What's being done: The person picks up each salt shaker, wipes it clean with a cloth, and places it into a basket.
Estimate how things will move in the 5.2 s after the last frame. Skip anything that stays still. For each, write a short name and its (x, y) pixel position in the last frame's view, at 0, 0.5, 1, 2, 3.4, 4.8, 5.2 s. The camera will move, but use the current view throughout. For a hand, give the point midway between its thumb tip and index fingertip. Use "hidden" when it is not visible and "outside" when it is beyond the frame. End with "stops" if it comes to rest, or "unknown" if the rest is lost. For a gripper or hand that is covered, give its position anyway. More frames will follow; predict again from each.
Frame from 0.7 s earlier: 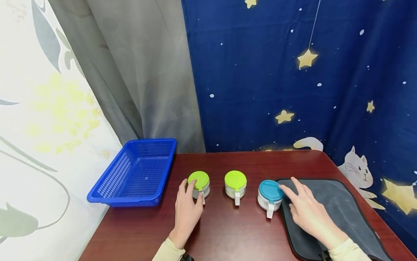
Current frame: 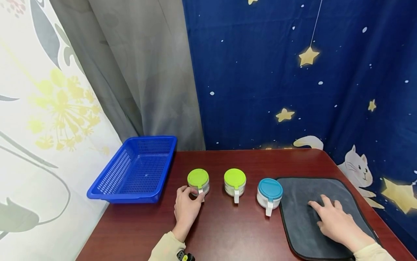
dark gray cloth: (319, 215) (321, 216) (321, 219) (322, 220) (303, 210) (212, 197) (206, 188)
left hand: (197, 194) (200, 195) (194, 198) (185, 195) (187, 193) (197, 196) (194, 194)
right hand: (309, 215) (309, 222) (311, 224) (325, 206) (308, 183) (214, 172) (200, 185)

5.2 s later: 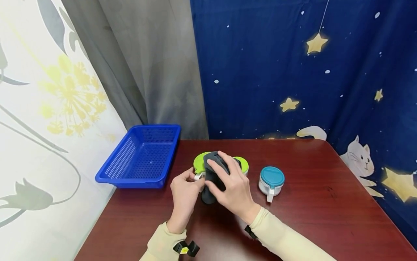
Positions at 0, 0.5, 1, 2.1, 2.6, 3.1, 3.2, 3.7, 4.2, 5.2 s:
salt shaker with green lid: (201, 165) (197, 164) (193, 163) (196, 170) (195, 169) (197, 169) (198, 169) (199, 169) (201, 175) (202, 177)
dark gray cloth: (213, 173) (210, 175) (210, 185) (216, 179) (215, 182) (218, 188) (217, 188) (219, 189) (223, 178) (225, 191)
left hand: (198, 181) (193, 178) (185, 177) (190, 185) (187, 184) (188, 184) (188, 184) (190, 184) (192, 190) (191, 191)
right hand: (204, 172) (204, 178) (206, 190) (216, 173) (212, 180) (217, 183) (217, 183) (219, 182) (223, 168) (222, 186)

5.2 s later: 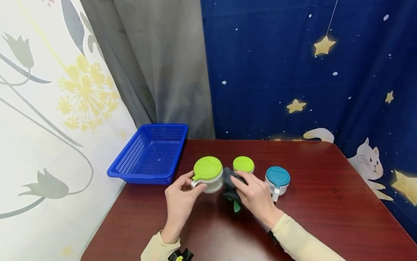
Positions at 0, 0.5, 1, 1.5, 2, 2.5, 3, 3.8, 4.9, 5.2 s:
salt shaker with green lid: (208, 173) (211, 174) (213, 177) (215, 180) (212, 175) (214, 172) (215, 171) (216, 178) (221, 187) (223, 189)
dark gray cloth: (231, 188) (233, 189) (235, 183) (235, 176) (234, 188) (236, 184) (236, 182) (236, 176) (237, 171) (235, 171)
left hand: (198, 187) (200, 188) (200, 193) (202, 193) (199, 189) (201, 186) (202, 184) (201, 189) (203, 198) (205, 200)
right hand: (228, 182) (233, 182) (234, 173) (232, 168) (232, 182) (234, 177) (235, 174) (232, 171) (232, 167) (231, 166)

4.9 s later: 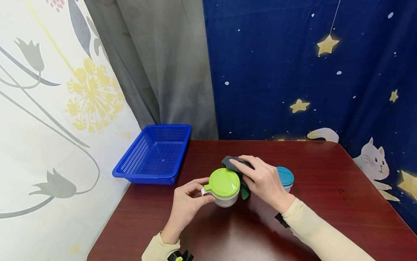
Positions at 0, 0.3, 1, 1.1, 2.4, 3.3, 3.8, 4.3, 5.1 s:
salt shaker with green lid: (224, 187) (226, 189) (225, 188) (223, 185) (218, 177) (223, 184) (220, 182) (220, 186) (220, 188)
dark gray cloth: (240, 171) (238, 171) (246, 187) (244, 187) (228, 186) (242, 177) (229, 187) (233, 183) (231, 183)
left hand: (206, 197) (208, 200) (207, 197) (206, 195) (212, 192) (214, 196) stops
right hand: (234, 167) (233, 166) (233, 179) (235, 179) (224, 189) (235, 176) (225, 189) (227, 184) (223, 185)

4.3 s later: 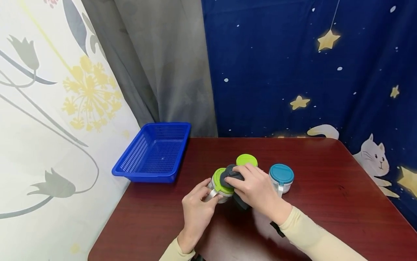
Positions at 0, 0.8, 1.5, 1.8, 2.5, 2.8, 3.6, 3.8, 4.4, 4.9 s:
salt shaker with green lid: (220, 184) (220, 186) (224, 190) (223, 187) (223, 183) (220, 177) (193, 145) (186, 138) (163, 127) (158, 130)
dark gray cloth: (233, 181) (231, 182) (232, 178) (238, 178) (242, 180) (245, 179) (262, 184) (264, 185) (269, 188) (271, 189)
left hand: (214, 196) (215, 197) (216, 200) (213, 198) (212, 191) (209, 185) (181, 150) (174, 142) (152, 127) (149, 130)
right hand: (227, 182) (223, 184) (225, 180) (231, 178) (235, 180) (240, 176) (257, 178) (260, 179) (265, 184) (266, 185)

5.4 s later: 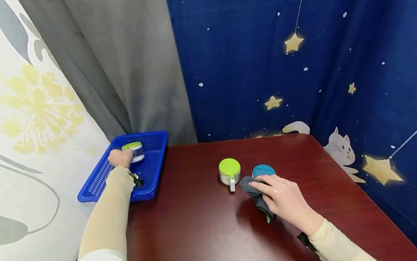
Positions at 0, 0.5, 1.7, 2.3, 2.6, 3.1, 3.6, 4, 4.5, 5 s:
dark gray cloth: (257, 194) (254, 193) (254, 194) (255, 195) (253, 195) (255, 194) (256, 195) (254, 196) (248, 194) (235, 189)
left hand: (121, 153) (121, 158) (143, 139) (186, 153) (205, 161) (228, 179) (226, 184) (222, 184) (218, 184) (216, 184)
right hand: (252, 189) (249, 188) (250, 188) (251, 188) (250, 188) (253, 186) (254, 187) (252, 188) (246, 183) (233, 179)

